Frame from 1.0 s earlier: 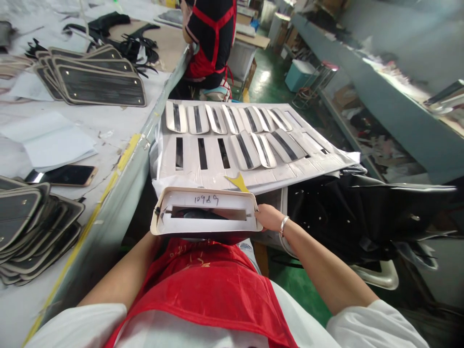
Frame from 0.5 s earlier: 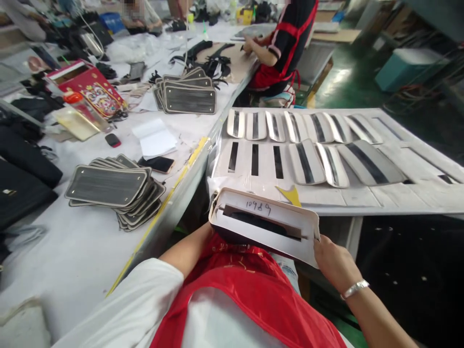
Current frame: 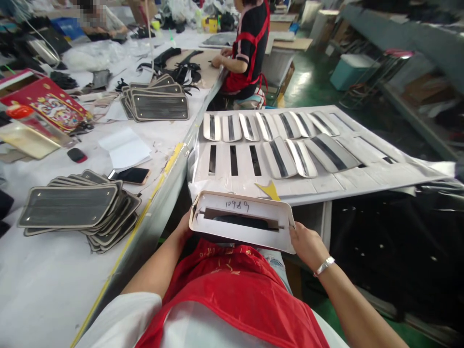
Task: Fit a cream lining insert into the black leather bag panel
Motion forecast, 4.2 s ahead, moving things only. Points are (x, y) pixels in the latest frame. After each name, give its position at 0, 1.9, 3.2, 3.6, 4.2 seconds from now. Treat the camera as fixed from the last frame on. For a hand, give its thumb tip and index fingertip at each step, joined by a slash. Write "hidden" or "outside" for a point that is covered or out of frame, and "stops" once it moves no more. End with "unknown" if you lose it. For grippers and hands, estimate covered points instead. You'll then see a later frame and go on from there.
cream lining insert with dark stripe: (278, 159) (278, 159) (282, 155) (293, 139) (294, 122)
left hand: (200, 203)/(204, 205) (199, 210)/(192, 218) unknown
right hand: (290, 228)/(289, 232) (290, 228)/(291, 234) (286, 163)/(286, 167) (319, 144)/(315, 148) (323, 113)/(323, 117)

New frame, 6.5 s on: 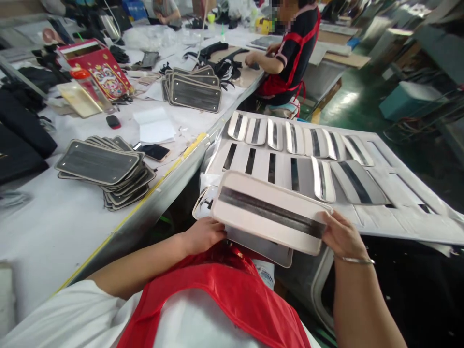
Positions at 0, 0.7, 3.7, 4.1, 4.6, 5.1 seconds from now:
black leather bag panel with white slotted form: (250, 239) (241, 245) (241, 222) (243, 224) (247, 225) (249, 227)
cream lining insert with dark stripe: (270, 213) (247, 223) (243, 216) (246, 218) (250, 220) (251, 222)
right hand: (321, 213)/(317, 209) (287, 223)/(285, 214) (213, 222)/(209, 204) stops

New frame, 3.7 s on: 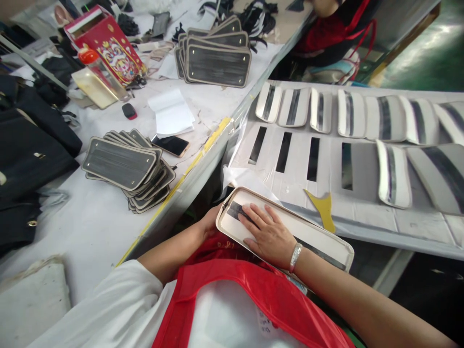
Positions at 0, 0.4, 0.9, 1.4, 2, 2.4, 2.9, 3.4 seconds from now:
black leather bag panel with white slotted form: (281, 246) (285, 250) (289, 250) (290, 250) (291, 251) (292, 250) stops
cream lining insert with dark stripe: (284, 238) (289, 241) (293, 242) stops

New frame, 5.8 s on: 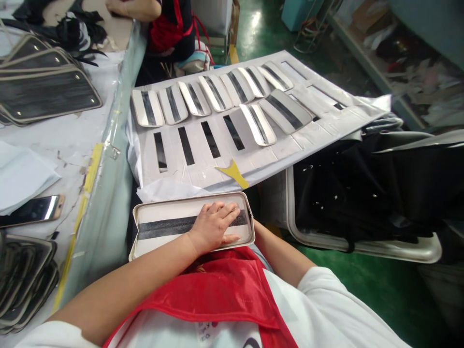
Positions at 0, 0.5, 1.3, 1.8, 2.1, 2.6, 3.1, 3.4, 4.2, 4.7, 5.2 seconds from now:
left hand: (238, 236)/(240, 211) (236, 236)/(238, 212) (235, 236)/(236, 213) (234, 234)/(235, 213) (235, 235)/(235, 212) (236, 237)/(236, 212) (233, 233)/(230, 202) (125, 223)/(123, 224) (138, 223)/(132, 228) (193, 208)/(202, 187) (191, 208)/(194, 196)

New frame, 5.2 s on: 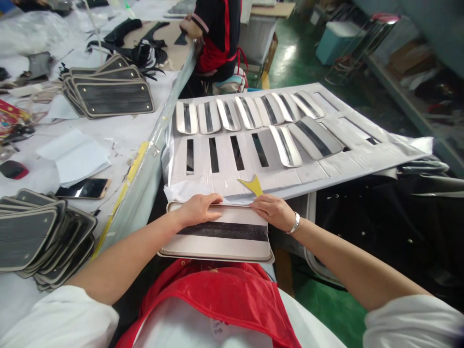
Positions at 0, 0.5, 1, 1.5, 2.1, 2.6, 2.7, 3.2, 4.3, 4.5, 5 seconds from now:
left hand: (219, 214)/(223, 203) (225, 211)/(231, 210) (222, 214)/(229, 210) (211, 213)/(223, 211) (199, 211)/(210, 210) (174, 208)/(184, 210) (171, 208)/(180, 210) (172, 213)/(182, 207) (199, 262)/(202, 259) (199, 259)/(201, 257) (202, 261)/(208, 256)
right hand: (254, 208)/(249, 208) (255, 210)/(250, 211) (255, 217)/(252, 217) (239, 211)/(246, 207) (214, 209)/(220, 205) (196, 208)/(202, 203) (192, 208)/(198, 203) (205, 208)/(211, 203) (217, 260)/(221, 263) (214, 256)/(220, 262) (215, 250)/(219, 254)

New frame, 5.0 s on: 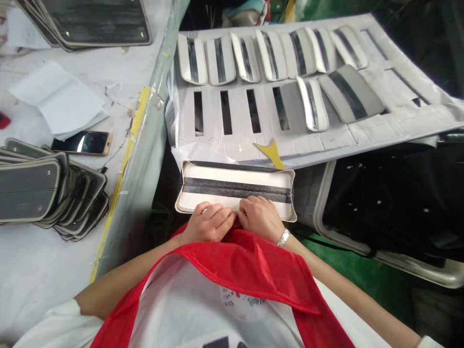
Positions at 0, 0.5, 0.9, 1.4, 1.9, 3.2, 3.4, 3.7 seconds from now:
black leather bag panel with white slotted form: (236, 193) (235, 195) (237, 196) (236, 196) (238, 198) (224, 198) (222, 196) (226, 193)
cream lining insert with dark stripe: (236, 189) (236, 191) (238, 192) (237, 192) (239, 193) (226, 194) (224, 192) (228, 189)
left hand: (229, 219)/(234, 214) (235, 227)/(243, 220) (242, 225)/(248, 217) (257, 232)/(261, 219) (265, 229)/(277, 220) (183, 216)/(189, 214) (183, 211)/(187, 213) (185, 207)/(186, 208)
right hand: (239, 210)/(243, 214) (262, 219)/(264, 221) (262, 217)/(264, 222) (289, 224)/(288, 224) (287, 221)/(287, 223) (203, 214)/(208, 216) (203, 210)/(208, 214) (206, 207)/(208, 206)

